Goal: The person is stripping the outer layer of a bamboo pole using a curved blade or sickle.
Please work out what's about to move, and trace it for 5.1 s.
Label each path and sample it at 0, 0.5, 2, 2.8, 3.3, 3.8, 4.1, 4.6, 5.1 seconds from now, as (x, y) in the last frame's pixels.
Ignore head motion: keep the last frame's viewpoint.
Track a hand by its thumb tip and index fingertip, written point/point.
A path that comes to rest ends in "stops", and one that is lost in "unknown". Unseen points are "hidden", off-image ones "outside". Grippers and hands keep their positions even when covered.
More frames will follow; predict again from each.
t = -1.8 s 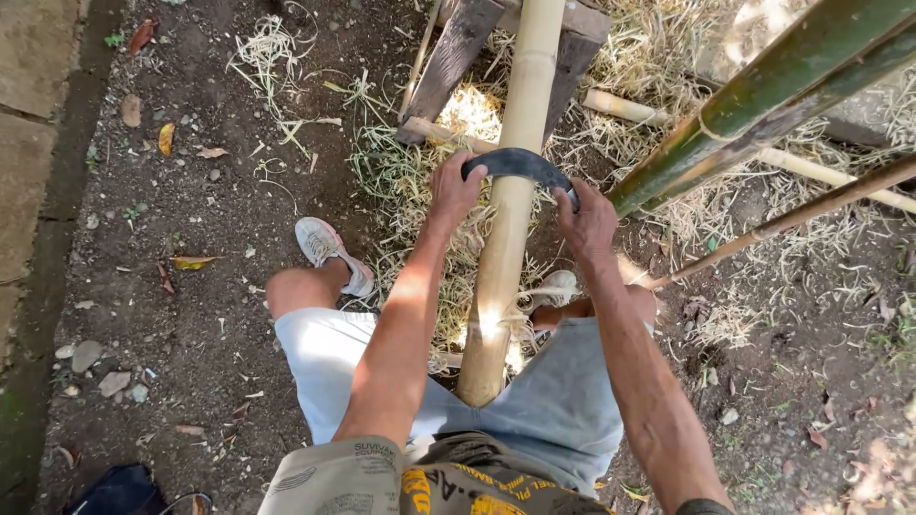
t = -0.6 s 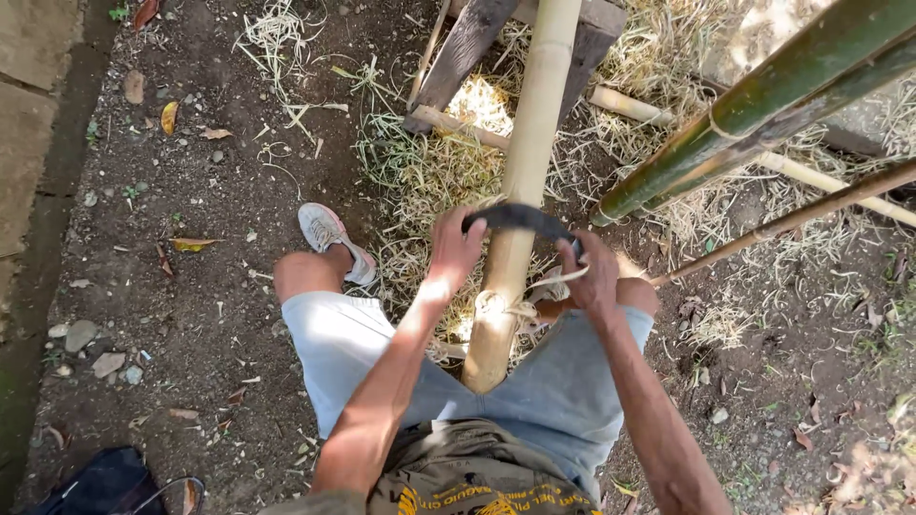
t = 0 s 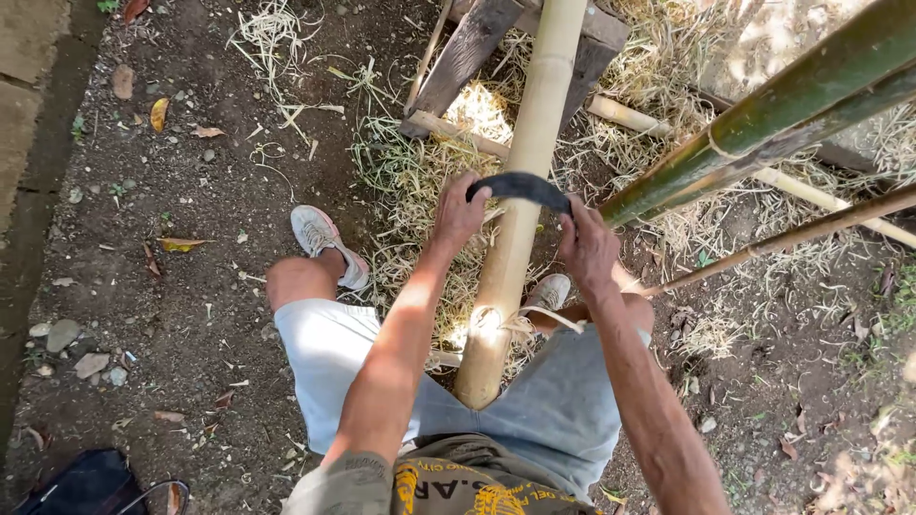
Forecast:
dark curved sickle: (522, 186) (498, 304) (543, 176) (511, 293) (550, 184) (544, 152) (531, 214) (507, 301) (549, 173)
left hand: (485, 190)/(481, 189) (460, 312)/(453, 310) (505, 176)/(505, 178) (470, 306)/(462, 299) (512, 180)/(505, 182) (508, 157)/(503, 163) (494, 216)/(490, 215) (473, 307)/(462, 295) (506, 181)/(498, 174)
right hand: (567, 212)/(568, 194) (537, 329)/(543, 305) (572, 196)/(589, 214) (535, 310)/(558, 316) (580, 214)/(590, 226) (570, 171)/(588, 182) (551, 232)/(574, 239) (532, 313)/(557, 314) (564, 191)/(585, 207)

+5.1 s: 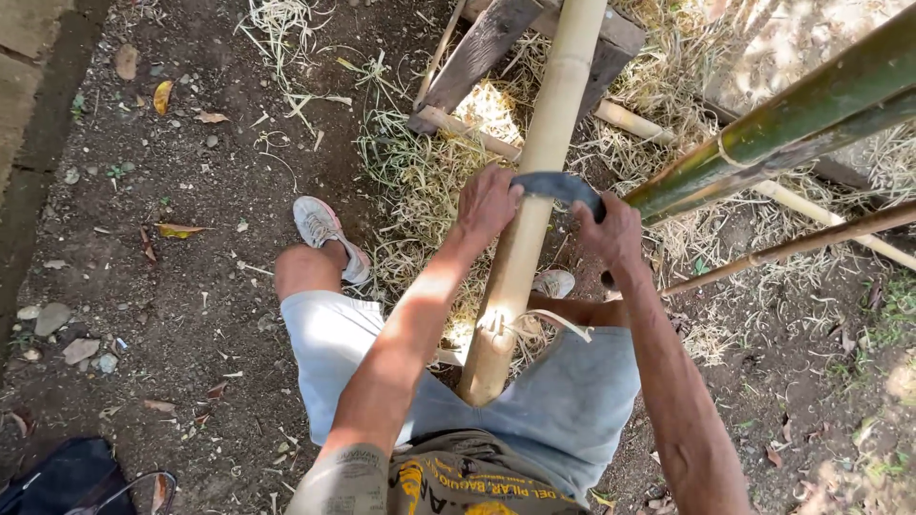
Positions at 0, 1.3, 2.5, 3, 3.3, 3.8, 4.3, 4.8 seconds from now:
dark curved sickle: (561, 185) (525, 303) (509, 284) (507, 309) (506, 296) (524, 271) (536, 195) (524, 199)
pale stripped bamboo pole: (534, 202) (534, 202) (534, 202) (534, 202) (529, 183) (525, 202) stops
left hand: (518, 189)/(509, 182) (484, 303)/(476, 299) (477, 285)/(472, 278) (487, 283)/(475, 272) (512, 277)/(490, 268) (493, 261)/(487, 242) (508, 194)/(497, 194) (499, 204)/(483, 192)
right hand: (574, 204)/(594, 221) (543, 324)/(566, 325) (540, 310)/(542, 292) (528, 322)/(533, 288) (520, 311)/(523, 271) (537, 282)/(545, 267) (555, 219)/(558, 213) (550, 218)/(558, 205)

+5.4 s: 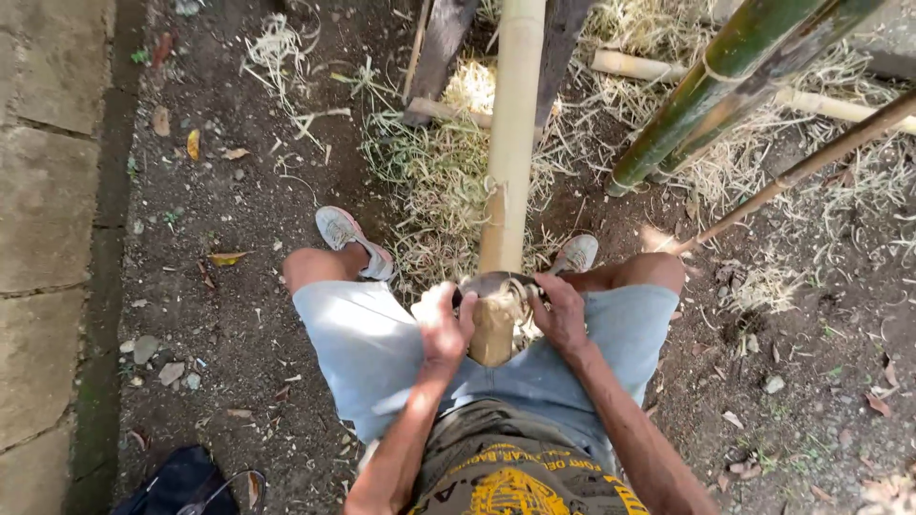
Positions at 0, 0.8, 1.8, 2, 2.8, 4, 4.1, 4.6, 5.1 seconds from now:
dark curved sickle: (499, 282) (512, 131) (496, 259) (500, 185) (492, 224) (496, 132) (494, 152) (487, 270) (497, 220)
left hand: (473, 293)/(456, 284) (479, 146)/(469, 153) (462, 274)/(453, 276) (467, 198)/(455, 206) (463, 237)/(453, 239) (467, 146)/(457, 150) (466, 167)/(460, 171) (462, 282)/(452, 281) (464, 236)/(461, 240)
right hand: (530, 293)/(536, 275) (544, 146)/(554, 139) (531, 271)/(541, 254) (532, 199)/(547, 186) (532, 238)/(543, 228) (539, 140)/(548, 137) (535, 162)/(544, 161) (532, 283)/(538, 268) (535, 231)/(543, 212)

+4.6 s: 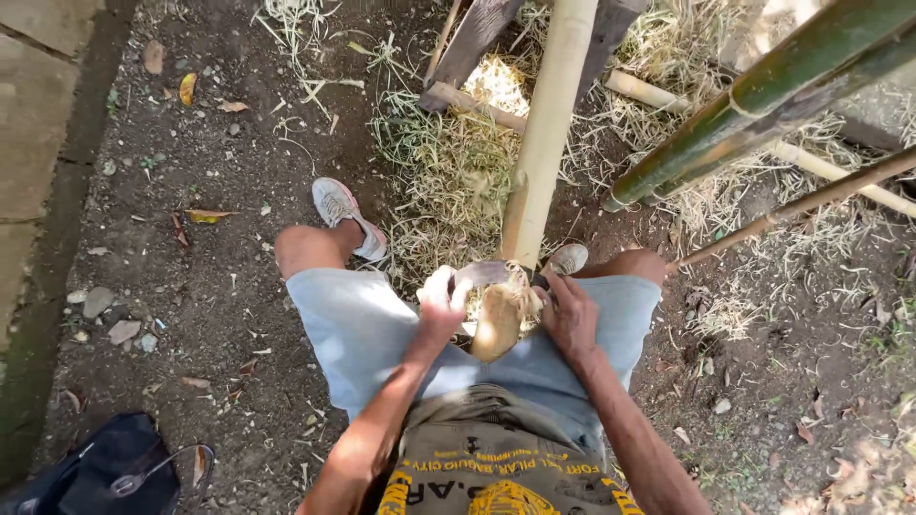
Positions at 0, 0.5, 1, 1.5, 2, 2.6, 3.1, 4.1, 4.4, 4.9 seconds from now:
dark curved sickle: (495, 272) (514, 224) (523, 125) (494, 237) (492, 274) (527, 151) (516, 165) (485, 236) (478, 245) (488, 206)
pale stripped bamboo pole: (535, 177) (535, 177) (535, 177) (535, 177) (535, 177) (535, 177) (535, 177) (529, 163) (524, 150) (521, 146)
left hand: (467, 281)/(456, 279) (477, 235)/(472, 238) (490, 140)/(484, 137) (465, 245)/(460, 240) (464, 281)/(456, 280) (493, 161)/(487, 153) (489, 177)/(485, 167) (506, 315)/(504, 295) (481, 285)/(497, 284) (514, 285)/(480, 261)
right hand: (539, 291)/(547, 277) (552, 239)/(562, 223) (561, 138)/(573, 127) (534, 254)/(545, 240) (535, 291)/(544, 275) (566, 171)/(576, 173) (556, 186)/(566, 186) (529, 260)/(532, 239) (522, 253)/(528, 229) (527, 234)/(529, 215)

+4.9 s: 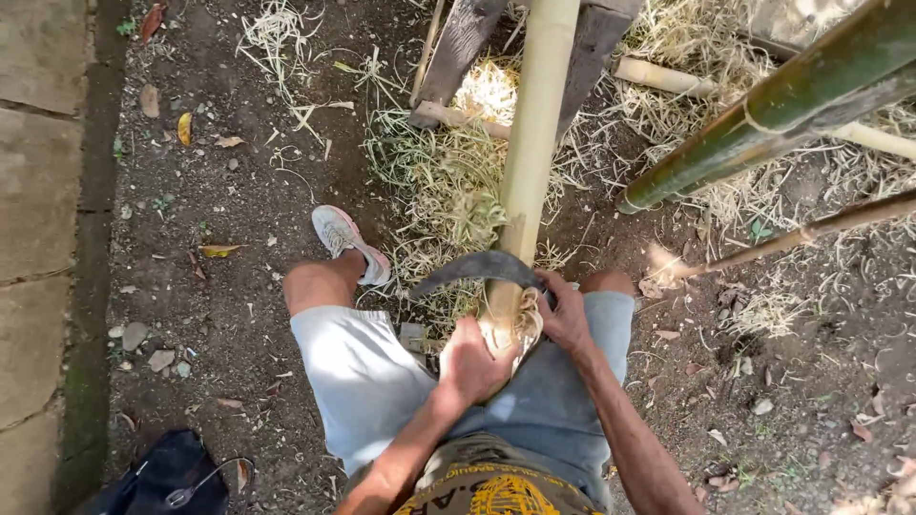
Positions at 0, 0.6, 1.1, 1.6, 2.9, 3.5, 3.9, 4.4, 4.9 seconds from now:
dark curved sickle: (491, 265) (545, 203) (527, 302) (534, 194) (523, 254) (515, 237) (499, 318) (516, 223) (509, 230)
left hand: (521, 348)/(486, 324) (509, 216)/(500, 211) (493, 318)/(482, 307) (496, 206)/(489, 192) (486, 266)/(479, 252) (478, 252)/(470, 244) (468, 336)/(459, 331) (477, 239)/(470, 241) (473, 243)/(464, 234)
right hand: (532, 292)/(534, 271) (569, 221)/(570, 210) (551, 314)/(554, 298) (562, 211)/(569, 200) (554, 268)/(558, 257) (549, 254)/(556, 244) (541, 338)/(548, 319) (548, 232)/(554, 223) (543, 246)/(554, 234)

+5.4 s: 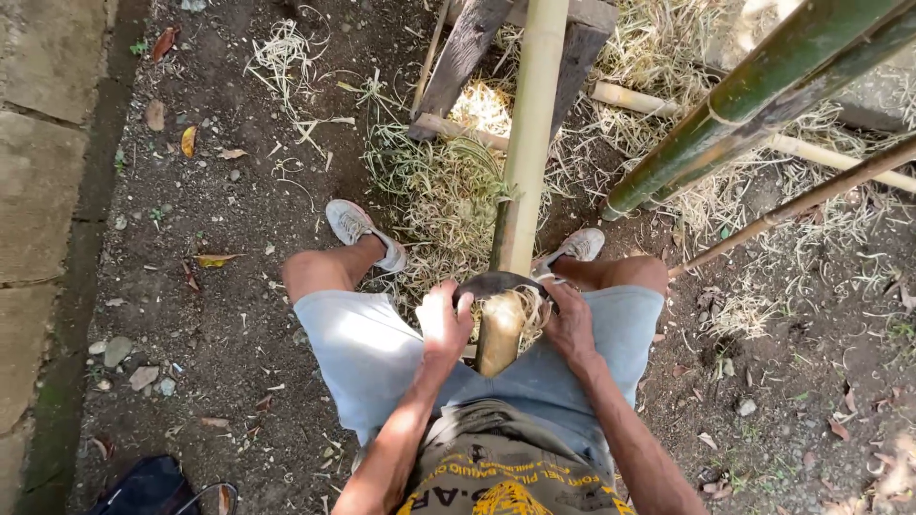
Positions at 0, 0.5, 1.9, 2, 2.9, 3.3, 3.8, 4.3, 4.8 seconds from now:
dark curved sickle: (501, 282) (511, 198) (500, 243) (504, 216) (495, 265) (497, 254) (506, 158) (494, 243) (493, 257)
left hand: (468, 296)/(455, 283) (475, 211)/(470, 208) (469, 259)/(462, 263) (473, 232)/(468, 237) (465, 283)/(457, 287) (469, 271)/(458, 274) (477, 174)/(470, 184) (465, 259)/(459, 262) (463, 274)/(452, 277)
right hand: (543, 301)/(543, 282) (547, 209)/(554, 197) (543, 252)/(541, 235) (542, 224)/(547, 212) (542, 284)/(543, 265) (541, 267)/(543, 248) (542, 164)/(550, 158) (533, 251)/(542, 239) (538, 273)/(541, 253)

